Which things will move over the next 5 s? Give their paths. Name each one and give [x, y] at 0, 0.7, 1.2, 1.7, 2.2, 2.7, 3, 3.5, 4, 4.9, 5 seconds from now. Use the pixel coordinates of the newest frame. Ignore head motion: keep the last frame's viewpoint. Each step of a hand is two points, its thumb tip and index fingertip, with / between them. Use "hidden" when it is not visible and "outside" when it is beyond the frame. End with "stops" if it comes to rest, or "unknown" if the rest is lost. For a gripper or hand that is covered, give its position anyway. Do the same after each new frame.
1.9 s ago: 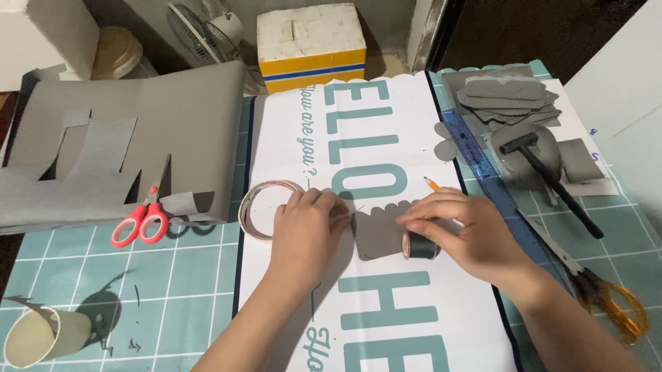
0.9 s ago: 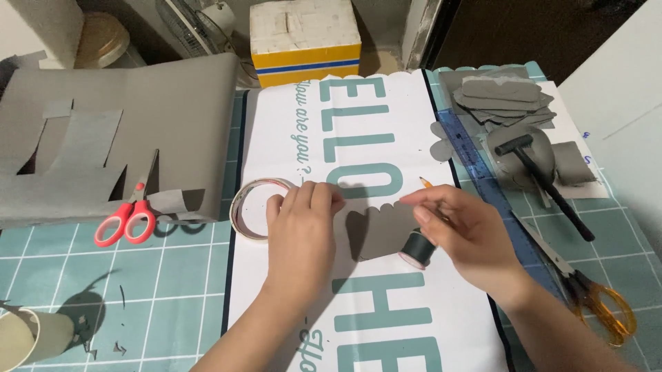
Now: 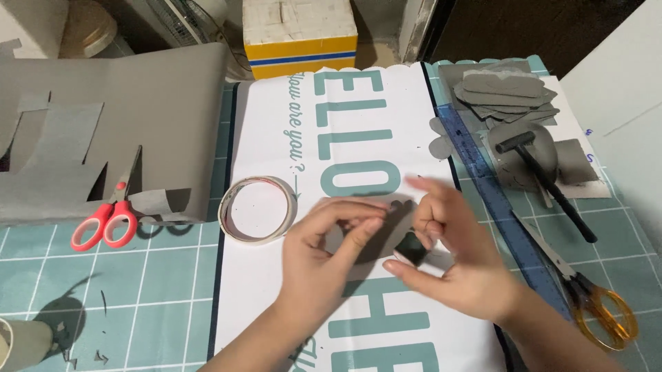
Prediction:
left hand: [380, 223]/[386, 219] [403, 247]/[401, 251] [397, 243]/[395, 250] [403, 252]/[400, 249] [406, 252]/[404, 260] [405, 253]/[402, 258] [406, 254]/[404, 259] [404, 251]/[399, 249] stops
right hand: [393, 260]/[402, 195] [395, 289]/[404, 182] [412, 230]/[402, 229] [415, 235]/[415, 234] [414, 235]/[417, 232] stops

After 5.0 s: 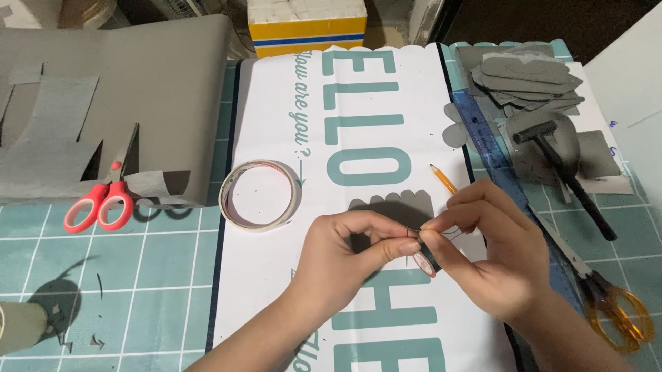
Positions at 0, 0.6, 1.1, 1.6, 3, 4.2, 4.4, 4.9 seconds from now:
sewing needle: [407, 257] [407, 257] [407, 257] [407, 256] [409, 256] [412, 258] [412, 259] [419, 262]
right hand: [426, 232]/[433, 230] [427, 231]/[435, 230] [425, 232]/[433, 230] [425, 233]/[433, 229] [425, 234]/[435, 242] [427, 227]/[424, 241] [428, 236]/[419, 243] [423, 237]/[420, 248]

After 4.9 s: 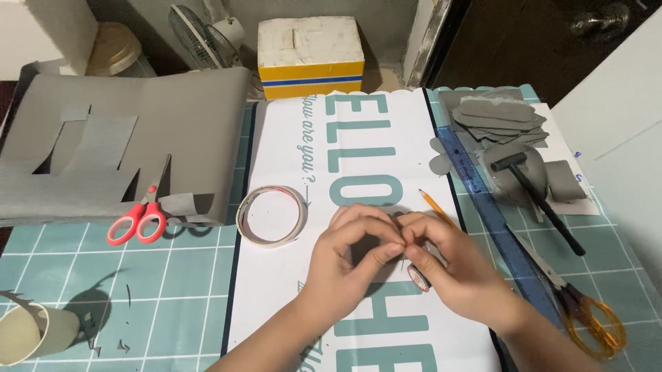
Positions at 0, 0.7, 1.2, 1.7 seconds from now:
spool of dark green thread: [420, 277] [410, 273] [405, 276] [408, 262]
left hand: [399, 243]/[398, 244] [287, 181]/[291, 188] [247, 172]/[248, 176] [185, 152]/[189, 161]
right hand: [407, 246]/[407, 256] [395, 281]/[402, 282] [392, 301]/[390, 281] [410, 290]/[392, 255]

